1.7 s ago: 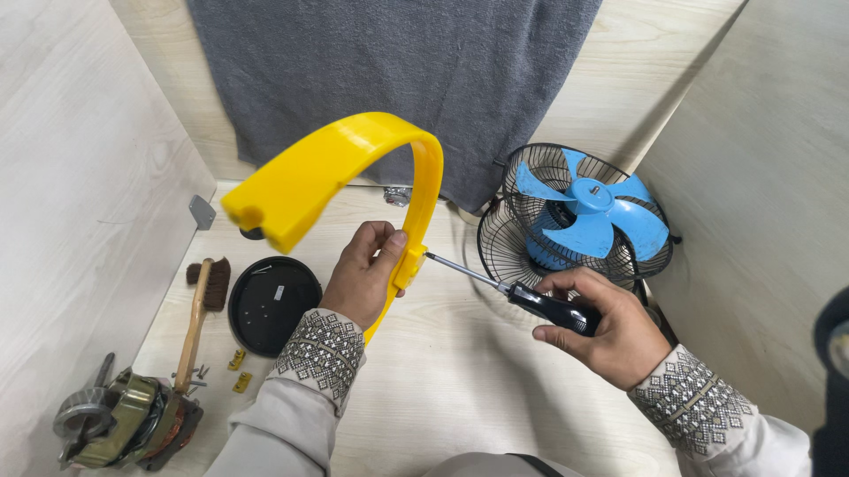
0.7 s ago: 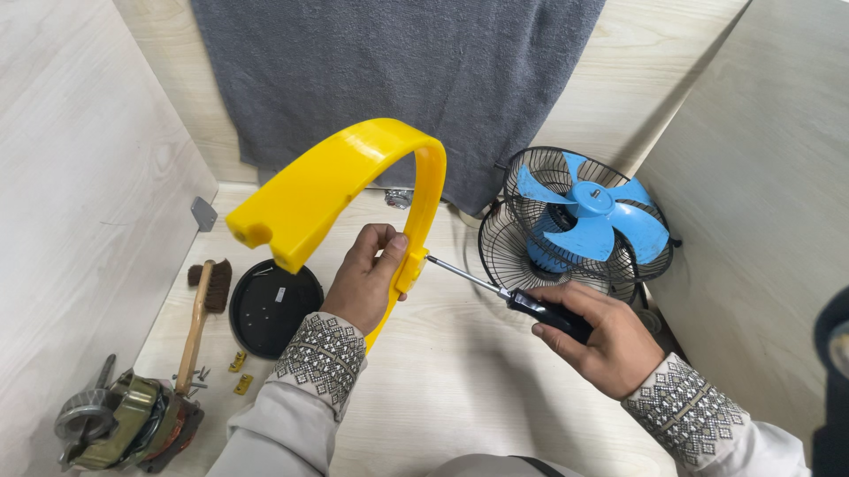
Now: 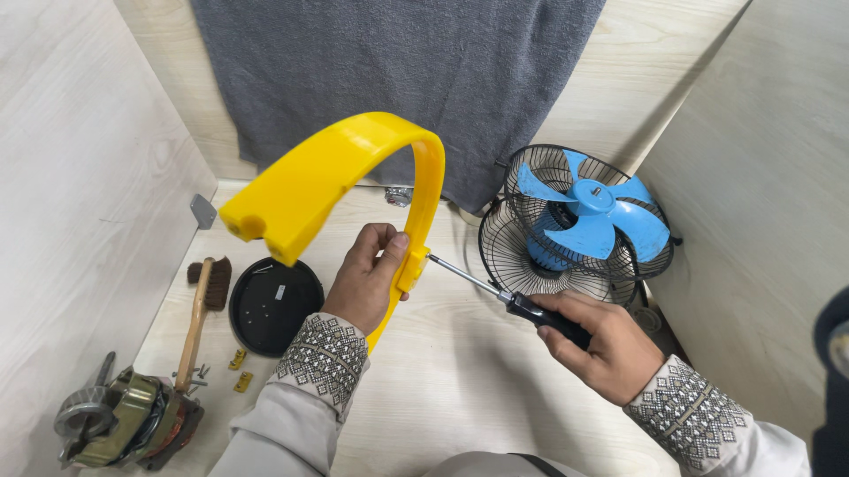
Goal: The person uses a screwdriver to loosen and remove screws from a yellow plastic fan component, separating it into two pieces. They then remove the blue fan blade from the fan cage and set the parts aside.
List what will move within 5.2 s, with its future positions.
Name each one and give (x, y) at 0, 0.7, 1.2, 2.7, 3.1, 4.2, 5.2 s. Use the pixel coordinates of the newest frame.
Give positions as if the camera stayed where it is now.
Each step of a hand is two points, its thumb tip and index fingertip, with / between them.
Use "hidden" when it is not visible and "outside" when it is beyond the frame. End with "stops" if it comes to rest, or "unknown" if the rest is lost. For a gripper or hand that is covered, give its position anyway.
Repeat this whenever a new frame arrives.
curved yellow plastic fan bracket: (415, 245) (416, 246) (416, 248) (444, 250) (479, 255) (522, 246) (482, 254)
black-handled screwdriver: (520, 305) (521, 305) (521, 305) (528, 263) (515, 321) hidden (513, 276)
left hand: (403, 235)/(406, 245) (403, 237)/(406, 247) (402, 238)/(404, 248) (446, 242)/(446, 245) (469, 247)/(458, 244) (472, 248)/(469, 253) (474, 244)/(464, 246)
right hand: (542, 337)/(529, 298) (546, 337)/(539, 312) (540, 342)/(534, 302) (493, 282)/(493, 288) (494, 262)/(486, 267) (486, 284)/(489, 253) (496, 262)/(492, 268)

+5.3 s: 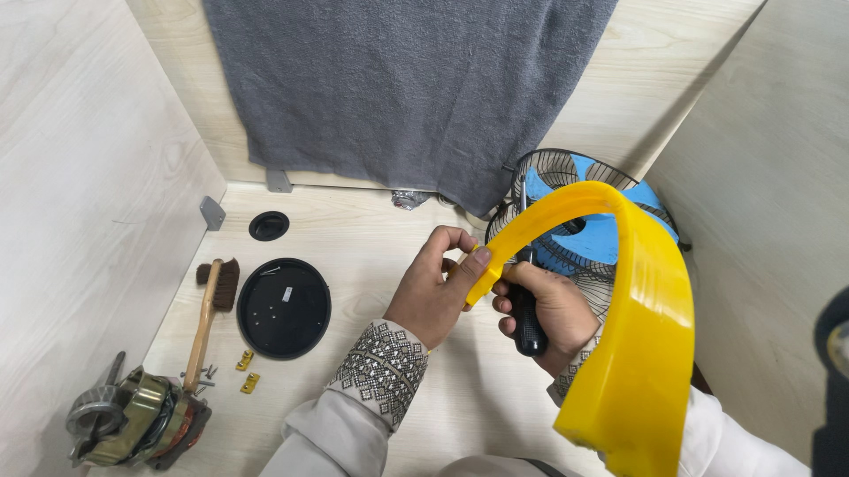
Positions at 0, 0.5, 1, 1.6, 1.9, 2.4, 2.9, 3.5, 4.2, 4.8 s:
curved yellow plastic fan bracket: (494, 260) (500, 271) (483, 261) (477, 255) (484, 255) (468, 254) (441, 295) (449, 287) (434, 269) (410, 277)
black-handled screwdriver: (523, 281) (529, 270) (535, 259) (531, 262) (539, 268) (538, 266) (525, 335) (518, 326) (518, 318) (512, 349)
left hand: (487, 249)/(476, 254) (484, 262)/(479, 250) (476, 252)/(481, 260) (496, 237)/(495, 232) (482, 241)/(479, 237) (457, 240)/(453, 245) (430, 281)/(428, 288) (438, 274)/(437, 280) (433, 265)/(420, 258) (428, 287)/(398, 249)
right hand: (507, 267)/(499, 271) (508, 287)/(508, 276) (508, 266)/(505, 274) (509, 266)/(503, 274) (511, 269)/(506, 265) (510, 279)/(506, 274) (509, 356)/(503, 345) (502, 345)/(494, 334) (510, 339)/(508, 341) (511, 370)/(507, 349)

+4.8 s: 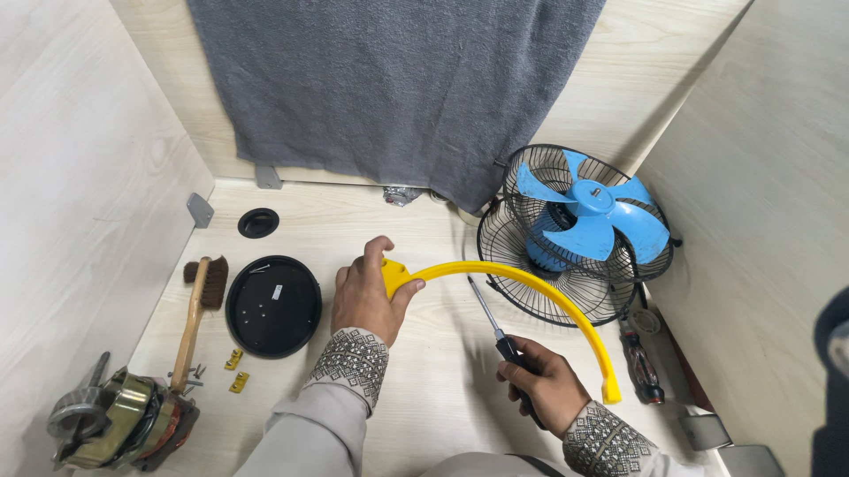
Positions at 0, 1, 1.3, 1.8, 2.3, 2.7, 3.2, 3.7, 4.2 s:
curved yellow plastic fan bracket: (402, 277) (391, 273) (451, 294) (505, 313) stops
black-handled screwdriver: (505, 347) (496, 341) (505, 331) (526, 328) stops
long silver screw: hidden (412, 309) hidden hidden hidden hidden (312, 338) (235, 401) (236, 412)
left hand: (420, 286)/(389, 249) (388, 268)/(377, 267) (446, 283)/(440, 281) (449, 304)/(443, 305) (401, 340)/(410, 330) (359, 319)/(355, 314) (317, 347)/(314, 339) (244, 407)/(230, 395) (247, 409)/(217, 389)
right hand: (504, 368)/(501, 348) (493, 361)/(494, 342) (481, 346)/(493, 335) (495, 332)/(509, 324) (494, 333)/(510, 329) (495, 333)/(510, 329) (489, 334)/(506, 327) stops

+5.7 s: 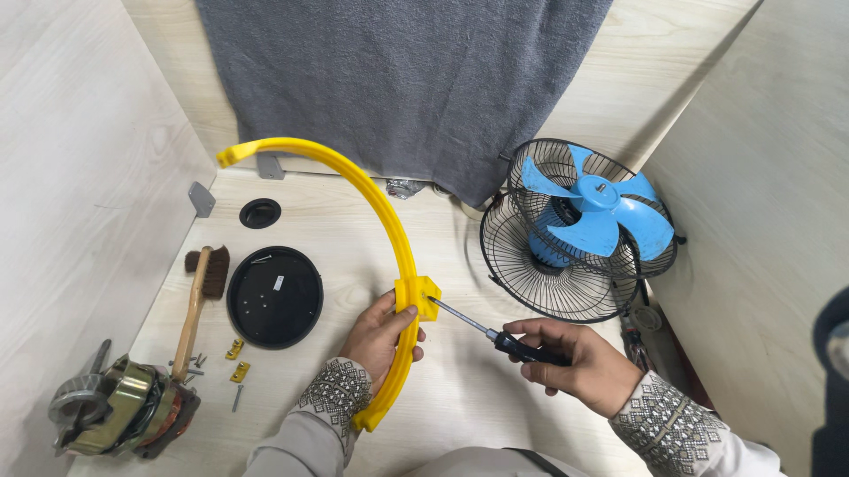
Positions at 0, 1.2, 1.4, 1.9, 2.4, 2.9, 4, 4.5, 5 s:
curved yellow plastic fan bracket: (410, 289) (423, 277) (419, 278) (431, 267) (432, 258) (426, 236) (427, 216) (417, 219) (413, 219)
black-handled screwdriver: (504, 342) (511, 342) (510, 334) (517, 335) (524, 312) (520, 304) (524, 290) (516, 290) (514, 284)
left hand: (415, 309)/(418, 290) (416, 298)/(409, 292) (414, 297)/(409, 294) (423, 287)/(427, 268) (426, 278)/(428, 256) (420, 260)/(419, 238) (420, 237)/(417, 216) (408, 241)/(398, 243) (406, 240)/(395, 241)
right hand: (524, 374)/(507, 328) (531, 350)/(517, 344) (529, 357)/(521, 327) (536, 331)/(528, 348) (541, 338)/(534, 300) (539, 313)/(528, 312) (555, 312)/(545, 290) (557, 310)/(537, 294) (555, 321)/(548, 288)

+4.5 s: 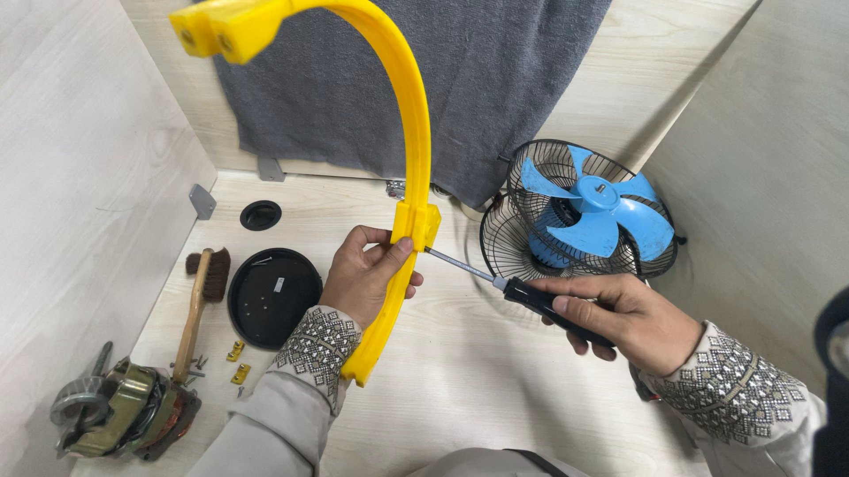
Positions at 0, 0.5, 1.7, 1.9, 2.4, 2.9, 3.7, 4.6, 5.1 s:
right hand: (556, 308)/(535, 293) (554, 319)/(546, 286) (552, 315)/(552, 271) (548, 314)/(541, 284) (542, 320)/(543, 291) (545, 318)/(541, 278) (539, 322)/(536, 272) (554, 306)/(546, 276) (562, 305)/(560, 313)

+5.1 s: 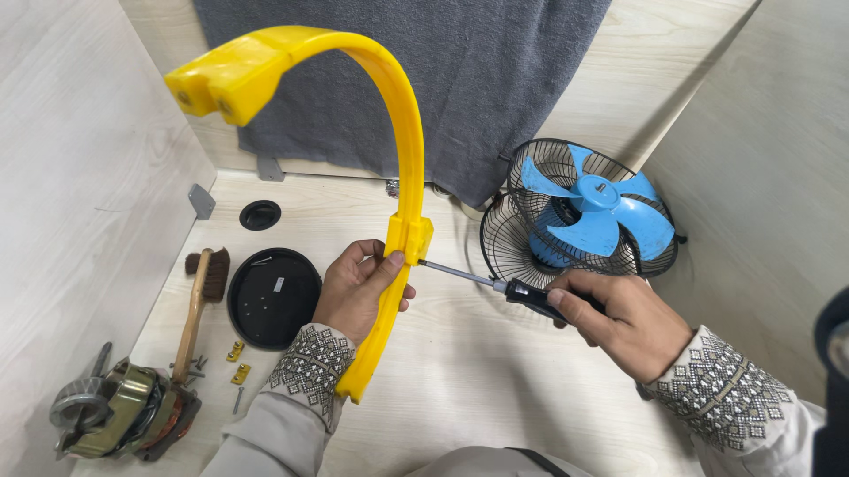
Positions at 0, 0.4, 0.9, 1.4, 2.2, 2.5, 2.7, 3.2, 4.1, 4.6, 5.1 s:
right hand: (562, 306)/(560, 313) (550, 315)/(548, 299) (564, 310)/(554, 294) (550, 321)/(546, 283) (551, 322)/(546, 289) (560, 313)/(554, 288) (554, 318)/(546, 277) (540, 332)/(540, 277) (556, 330)/(540, 276) (556, 313)/(536, 279) (550, 323)/(538, 281)

